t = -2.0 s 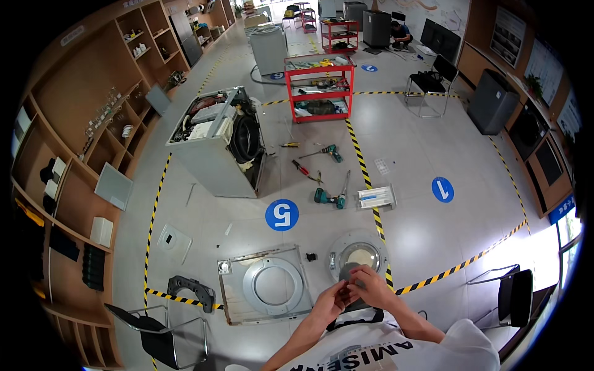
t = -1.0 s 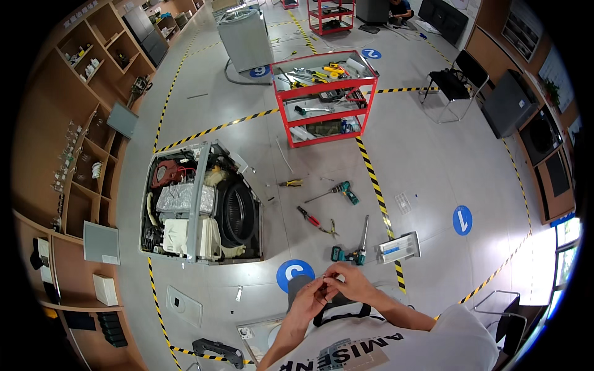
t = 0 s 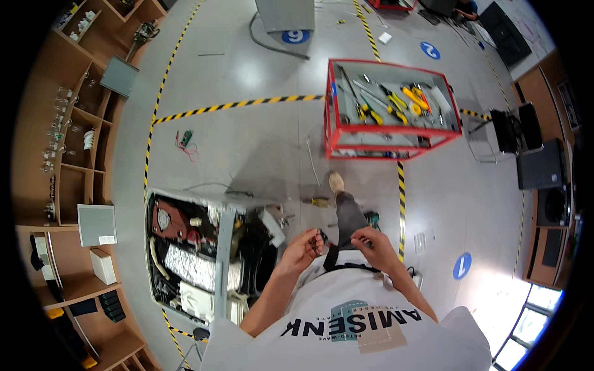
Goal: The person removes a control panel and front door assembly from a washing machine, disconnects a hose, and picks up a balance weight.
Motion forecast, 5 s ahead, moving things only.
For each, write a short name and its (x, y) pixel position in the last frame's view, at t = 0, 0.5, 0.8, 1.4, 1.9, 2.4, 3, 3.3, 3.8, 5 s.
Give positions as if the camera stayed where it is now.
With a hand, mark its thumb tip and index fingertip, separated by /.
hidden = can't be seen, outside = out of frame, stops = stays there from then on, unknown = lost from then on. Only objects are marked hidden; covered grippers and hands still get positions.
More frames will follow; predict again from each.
small metal screws: (314, 243) (270, 163) (247, 120) (218, 59) hidden hidden outside outside outside hidden
left hand: (313, 230)/(316, 233) (290, 125)/(292, 128) (268, 97)/(270, 99) (218, 55)/(218, 56) (223, 22)/(224, 22) outside outside outside outside outside
right hand: (355, 242)/(356, 238) (333, 85)/(332, 76) outside outside outside outside outside outside outside outside

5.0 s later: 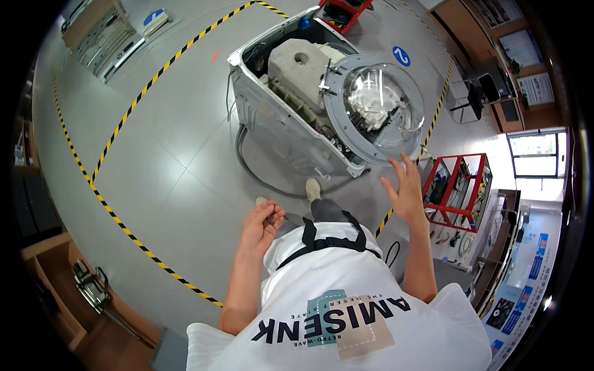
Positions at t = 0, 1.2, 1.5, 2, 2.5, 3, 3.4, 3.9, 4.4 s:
left hand: (270, 207)/(272, 204) (435, 192)/(437, 192) (443, 167)/(447, 167) (447, 101)/(450, 104) (438, 73)/(442, 74) (445, 81)/(447, 76) (459, 117)/(459, 110) (469, 166)/(467, 162) (468, 215)/(470, 212)
right hand: (386, 180)/(395, 161) (451, 218)/(455, 213) (455, 182)/(457, 176) (462, 104)/(461, 97) (451, 76)/(448, 72) (456, 77)/(455, 74) (470, 111)/(469, 110) (477, 156)/(478, 159) (478, 209)/(478, 216)

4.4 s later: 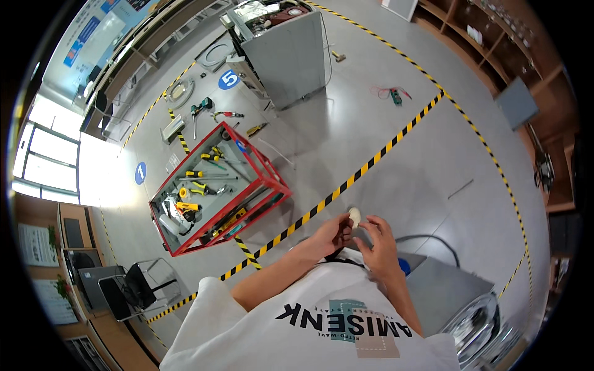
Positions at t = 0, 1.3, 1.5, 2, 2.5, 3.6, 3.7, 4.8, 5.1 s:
silver control panel with dial and display: (246, 74) (246, 74) (246, 74) (246, 74) (247, 76) (240, 54) hidden hidden hidden
left hand: (347, 217)/(351, 226) (218, 108)/(220, 109) (198, 102)/(201, 101) (182, 87)/(181, 86) (170, 89)/(167, 89) (231, 49)/(234, 53) (236, 47)/(240, 52) (236, 46)/(236, 52) (238, 42)/(237, 49)
right hand: (360, 240)/(366, 226) (250, 65)/(248, 63) (236, 61)/(236, 60) (235, 71)/(237, 65) (239, 75)/(242, 65) (218, 51)/(224, 48) (223, 51)/(229, 48) (223, 47)/(228, 48) (226, 45)/(231, 46)

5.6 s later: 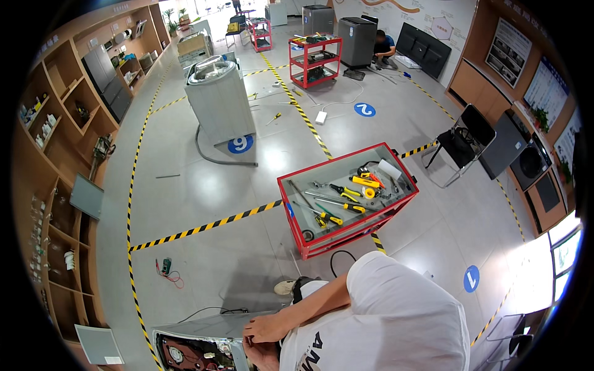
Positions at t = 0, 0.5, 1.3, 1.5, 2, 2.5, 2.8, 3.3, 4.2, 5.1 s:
silver control panel with dial and display: hidden hidden (275, 345) (275, 345) (286, 346) (284, 349) (297, 360) (302, 359) outside outside
left hand: (245, 332)/(251, 323) (242, 329)/(249, 320) (258, 341)/(264, 338) (285, 360)/(296, 360) (341, 367)/(350, 365) (344, 363)/(351, 361) (337, 355)/(340, 353) (336, 362)/(335, 350) outside outside
right hand: (263, 343)/(260, 340) (261, 340)/(257, 336) (265, 336)/(259, 333) (284, 329)/(276, 330) (286, 336)/(281, 347) (289, 341)/(281, 349) (286, 347)/(270, 352) (263, 354)/(248, 354) (240, 337)/(230, 331) (270, 338)/(251, 334)

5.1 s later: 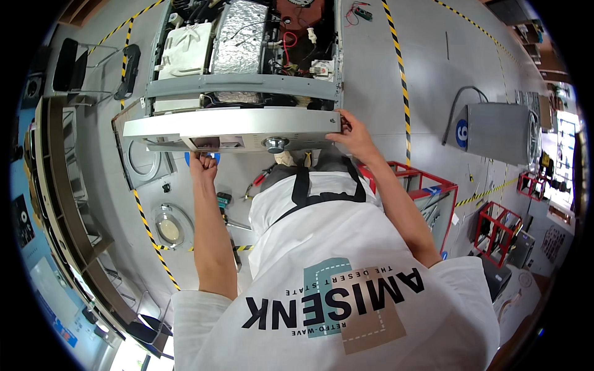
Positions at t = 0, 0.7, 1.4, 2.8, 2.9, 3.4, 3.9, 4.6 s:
silver control panel with dial and display: (239, 128) (239, 123) (236, 122) (239, 132) (238, 133) (248, 156) (261, 167) (260, 160)
left hand: (195, 146)/(199, 151) (193, 137)/(197, 142) (193, 136)/(194, 142) (199, 150)/(200, 154) (199, 151)/(200, 156) (217, 173)/(220, 184) (236, 176)/(241, 175) (239, 182)/(244, 189)
right hand: (329, 138)/(334, 112) (323, 138)/(335, 114) (322, 132)/(334, 111) (325, 134)/(334, 107) (325, 134)/(333, 108) (326, 142)/(325, 111) (329, 146)/(326, 121) (324, 141)/(322, 113)

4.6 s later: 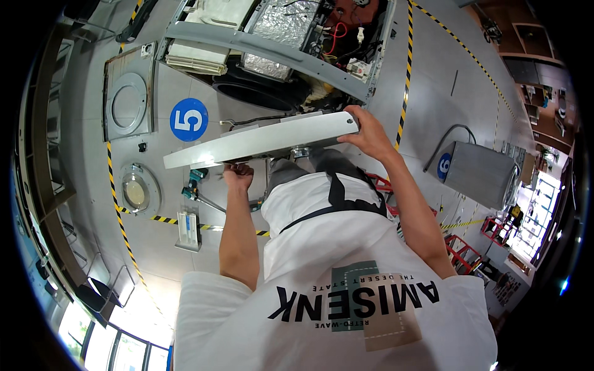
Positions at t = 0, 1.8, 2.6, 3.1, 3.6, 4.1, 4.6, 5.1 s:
silver control panel with dial and display: (265, 139) (283, 43) (310, 55) (288, 50) (284, 47) (276, 39) stops
left hand: (230, 158)/(234, 166) (215, 8)/(218, 20) (229, 38)/(224, 39) (222, 141)/(233, 141) (248, 180)/(257, 181) (253, 192)/(263, 195) (239, 165)/(254, 166) (241, 162)/(263, 143)
right hand: (342, 139)/(347, 110) (363, 99)/(363, 101) (381, 92)/(373, 94) (389, 89)/(379, 92) (393, 88)/(384, 90) (404, 96)/(382, 101) (371, 147)/(368, 153) (335, 180)/(335, 175)

